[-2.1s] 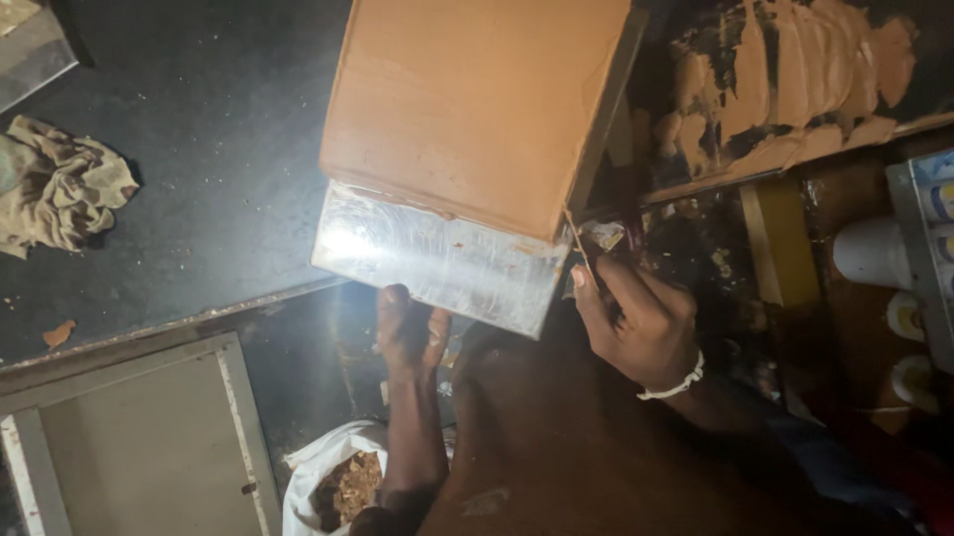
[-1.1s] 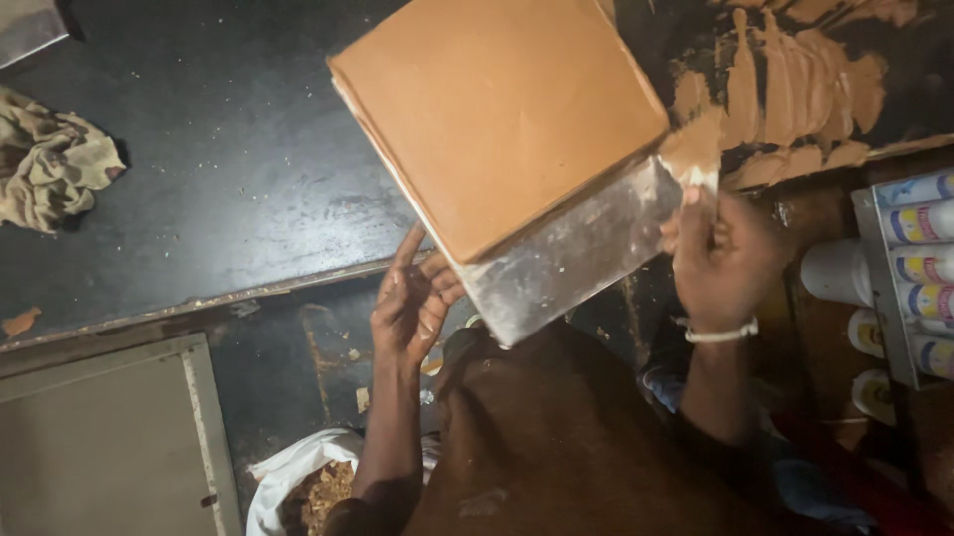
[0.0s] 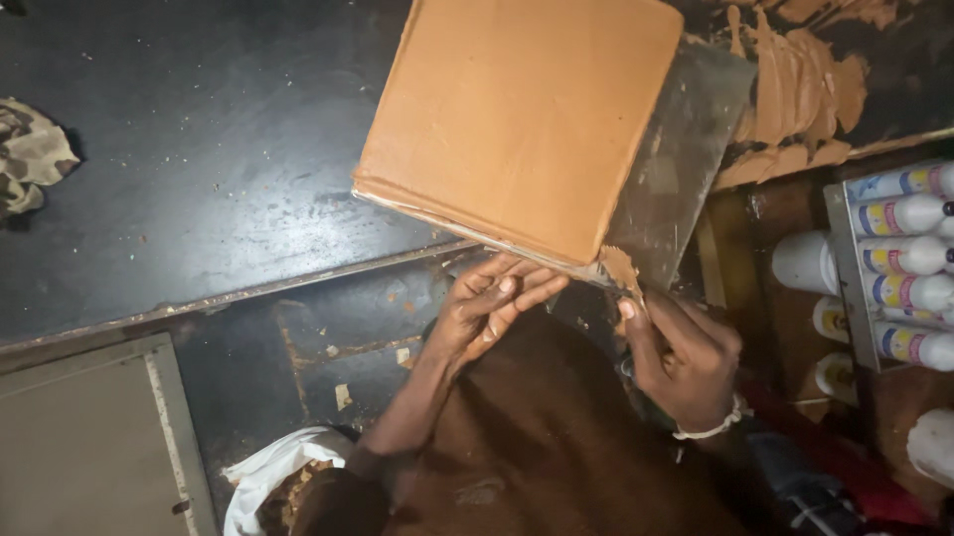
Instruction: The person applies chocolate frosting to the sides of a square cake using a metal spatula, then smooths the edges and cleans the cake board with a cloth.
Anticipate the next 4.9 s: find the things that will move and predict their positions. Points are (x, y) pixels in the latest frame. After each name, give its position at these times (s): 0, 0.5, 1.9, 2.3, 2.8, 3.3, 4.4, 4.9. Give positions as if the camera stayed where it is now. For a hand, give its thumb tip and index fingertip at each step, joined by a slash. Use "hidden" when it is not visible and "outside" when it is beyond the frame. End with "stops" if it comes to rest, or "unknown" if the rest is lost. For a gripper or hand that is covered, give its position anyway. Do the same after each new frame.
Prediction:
square chocolate-frosted cake on a metal board: (534, 127) (552, 114) (558, 107) (554, 95) (565, 90) (552, 88) (540, 82) (565, 39)
triangular serrated icing scraper: (622, 272) (710, 255) (652, 289) (693, 272) (752, 199) (731, 148) (779, 317) outside
left hand: (511, 281)/(541, 247) (525, 273)/(537, 256) (523, 286)/(556, 235) (558, 285)/(588, 233) (434, 246)/(464, 211) (464, 286)/(509, 235) (566, 289)/(580, 249) (588, 255)/(596, 206)
right hand: (632, 300)/(632, 289) (704, 284)/(690, 288) (658, 314)/(656, 309) (690, 304)/(678, 312) (737, 230)/(718, 234) (709, 189)/(698, 189) (773, 344)/(746, 345) (917, 216)/outside

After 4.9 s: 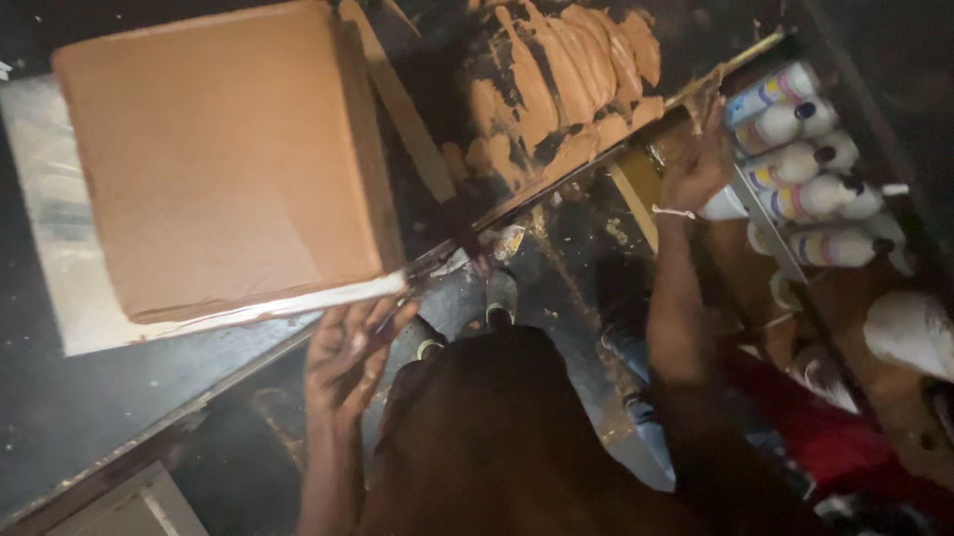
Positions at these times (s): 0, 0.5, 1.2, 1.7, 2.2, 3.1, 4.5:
square chocolate-frosted cake on a metal board: (212, 171) (360, 61) (179, 320) (20, 466) outside outside (25, 489)
triangular serrated icing scraper: (707, 89) hidden hidden (328, 447) hidden hidden (216, 407)
left hand: (360, 340)/(359, 283) (348, 345)/(340, 313) (352, 366)/(348, 336) (199, 469)/(193, 429) outside/(96, 448) (116, 505)/(158, 430) outside
right hand: (696, 135)/(718, 103) (669, 166)/(664, 147) (646, 246)/(637, 242) (412, 397)/(413, 405) (303, 360)/(309, 356) (384, 309)/(403, 278) outside

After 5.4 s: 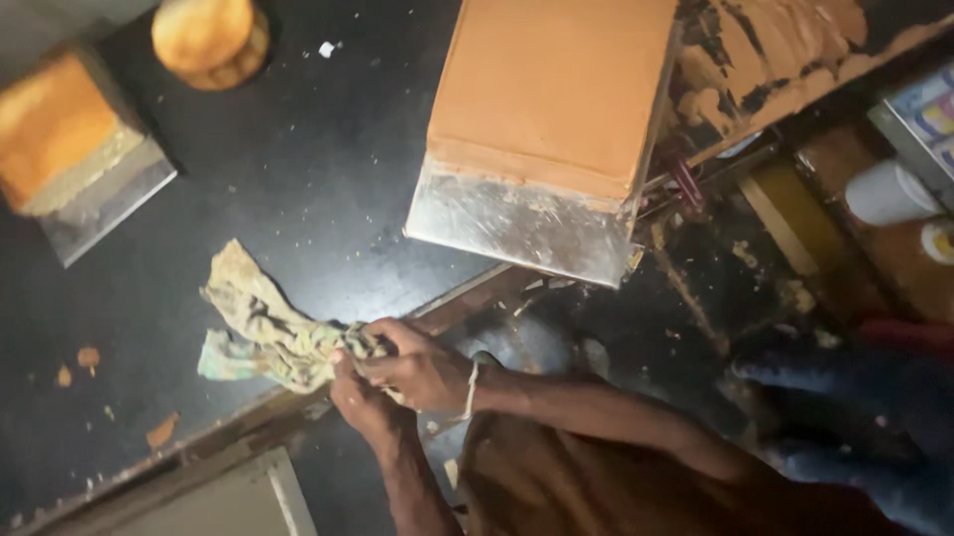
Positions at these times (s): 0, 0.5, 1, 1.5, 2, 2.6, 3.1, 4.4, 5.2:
square chocolate-frosted cake on a metal board: (549, 104) (549, 104) (700, 50) (621, 90) (654, 91) (649, 122) (624, 96) (594, 102) (669, 81)
stained pale cloth: (283, 335) (305, 299) (262, 278) stops
long metal spatula with a purple handle: (684, 182) (758, 181) (824, 180) (828, 69) (817, 232) (748, 328) (808, 299) (700, 223) (880, 234)
left hand: (337, 355)/(364, 342) (315, 280)/(236, 292) (544, 204)/(543, 179) (505, 215)/(500, 200) (539, 215)/(519, 189) (512, 204)/(518, 190) (514, 199)/(525, 188) (561, 200)/(569, 190) (555, 211)/(563, 185)
right hand: (384, 379)/(359, 365) (713, 281)/(736, 285) (724, 251)/(716, 241) (742, 219)/(752, 187) (735, 318)/(748, 273) (699, 317)/(688, 308) (794, 395)/(786, 376) (734, 308)/(750, 270) (796, 300)/(819, 270)

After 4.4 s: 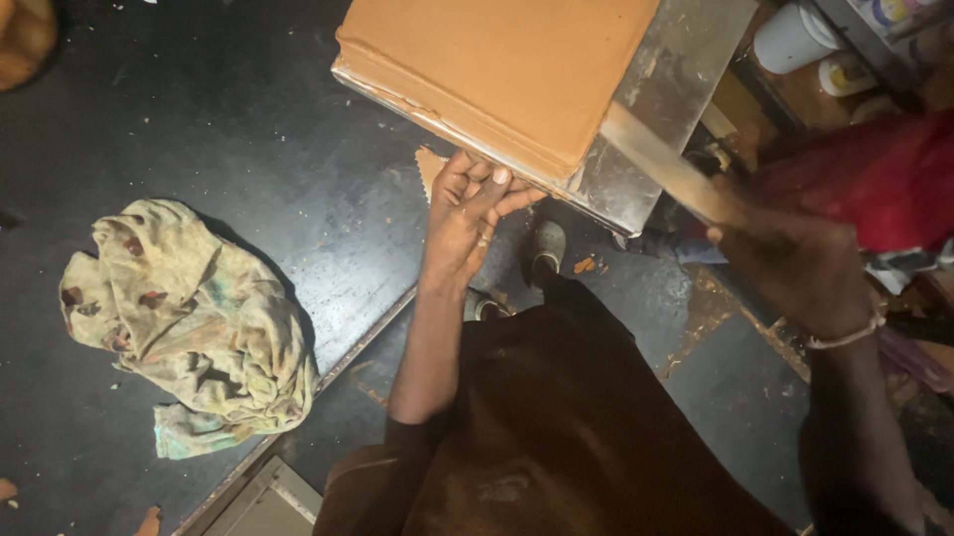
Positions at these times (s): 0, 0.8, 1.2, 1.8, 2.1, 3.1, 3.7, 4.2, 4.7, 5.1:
square chocolate-frosted cake on a metal board: (525, 52) (530, 38) (485, 82) (495, 45) (505, 29) (500, 27) (469, 50) (464, 30) (481, 24) (484, 31)
long metal spatula with a purple handle: (708, 201) (788, 177) (715, 198) (811, 105) (799, 46) (722, 258) (733, 202) (778, 110) (787, 33) (784, 115)
left hand: (506, 167)/(511, 153) (502, 180)/(503, 147) (472, 207)/(458, 177) (495, 220)/(488, 193) (477, 204)/(491, 179) (506, 190)/(503, 172) (493, 196)/(484, 176) (543, 195)/(533, 165) (478, 212)/(487, 178) (518, 206)/(522, 188)
right hand: (715, 237)/(725, 192) (765, 202)/(784, 166) (696, 213)/(699, 172) (831, 145)/(829, 83) (816, 89)/(822, 18) (757, 280)/(726, 234) (720, 206)/(718, 168) (808, 146)/(795, 88) (814, 76)/(804, 6) (800, 151)/(775, 107)

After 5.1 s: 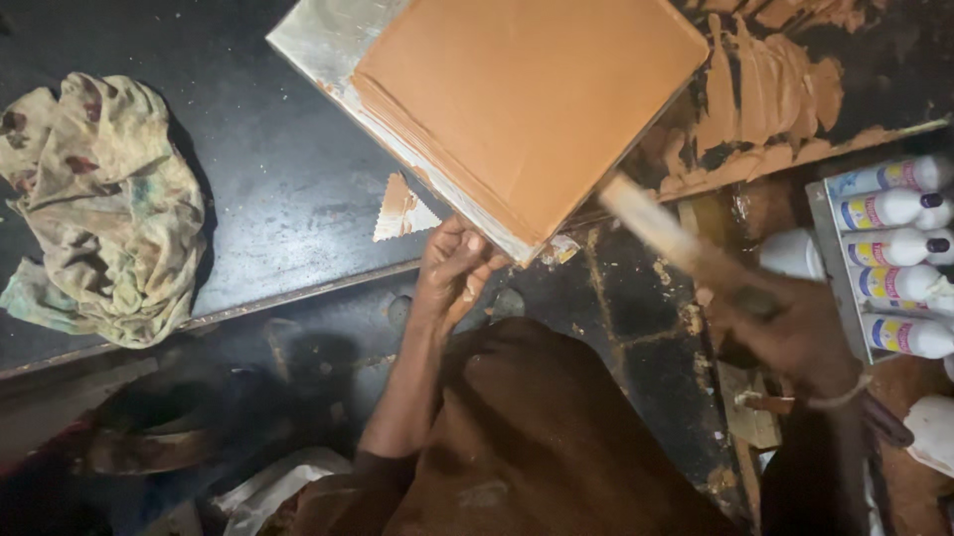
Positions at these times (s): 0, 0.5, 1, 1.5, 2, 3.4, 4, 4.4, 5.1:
square chocolate-frosted cake on a metal board: (514, 82) (498, 80) (503, 96) (497, 98) (514, 111) (503, 104) stops
stained pale cloth: (101, 208) (101, 208) (101, 208) (101, 208) (101, 208) (142, 208) (189, 257) (335, 405) (469, 326)
long metal spatula with a purple handle: (715, 271) (682, 243) (730, 287) (723, 213) (684, 349) (296, 135) stops
left hand: (476, 238)/(486, 224) (501, 250)/(504, 226) (470, 255)/(471, 245) (446, 249)/(456, 230) (477, 252)/(482, 238) (207, 258)/(172, 233) (96, 322)/(82, 300) (312, 427)/(303, 383) (469, 348)/(486, 309)
right hand: (715, 305)/(712, 261) (673, 290)/(672, 270) (729, 325)/(741, 279) (735, 260)/(736, 219) (709, 374)/(691, 329) (194, 230)/(210, 158) (192, 369)/(165, 269) (371, 381)/(359, 350) (545, 362)/(543, 320)

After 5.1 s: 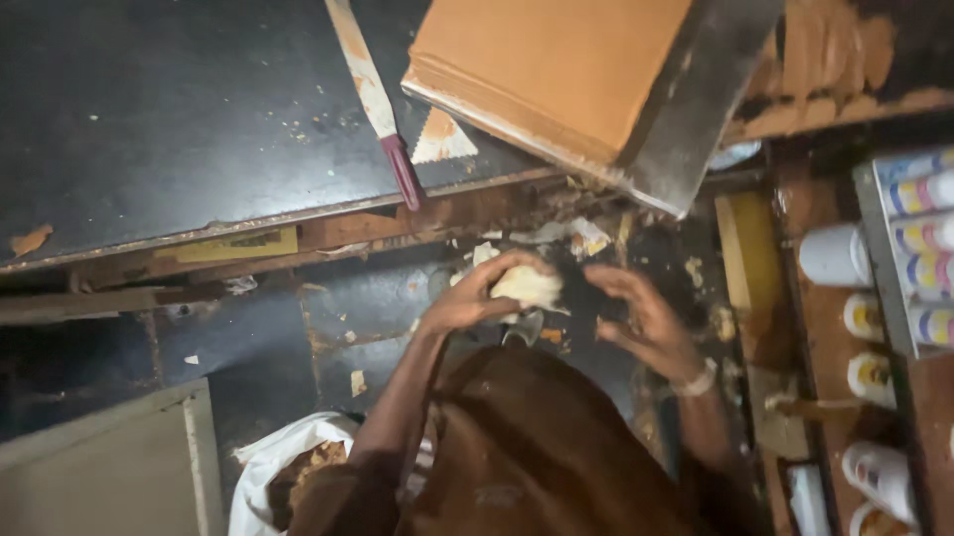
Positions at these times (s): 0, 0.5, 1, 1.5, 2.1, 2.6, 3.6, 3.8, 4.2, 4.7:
square chocolate-frosted cake on a metal board: (581, 52) (581, 52) (581, 52) (581, 52) (581, 52) (581, 52) (573, 13) (587, 8) (590, 20) (588, 21)
stained pale cloth: (522, 286) (610, 291) (616, 286) (640, 281) (610, 282) (649, 301) (668, 194) (703, 145) (695, 124) (686, 127)
left hand: (522, 306)/(544, 268) (574, 291)/(584, 263) (596, 239)/(601, 252) (593, 231)/(575, 244) (548, 227)/(557, 240) (617, 294)/(620, 272) (455, 135)/(486, 112) (483, 117)/(495, 96) (518, 123)/(513, 75) (530, 129)/(518, 76)
right hand: (597, 328)/(598, 287) (675, 291)/(671, 280) (665, 320)/(668, 299) (661, 318)/(686, 280) (724, 280)/(712, 277) (669, 272)/(665, 263) (731, 121)/(741, 98) (731, 103)/(743, 83) (719, 92)/(736, 80) (682, 113)/(700, 100)

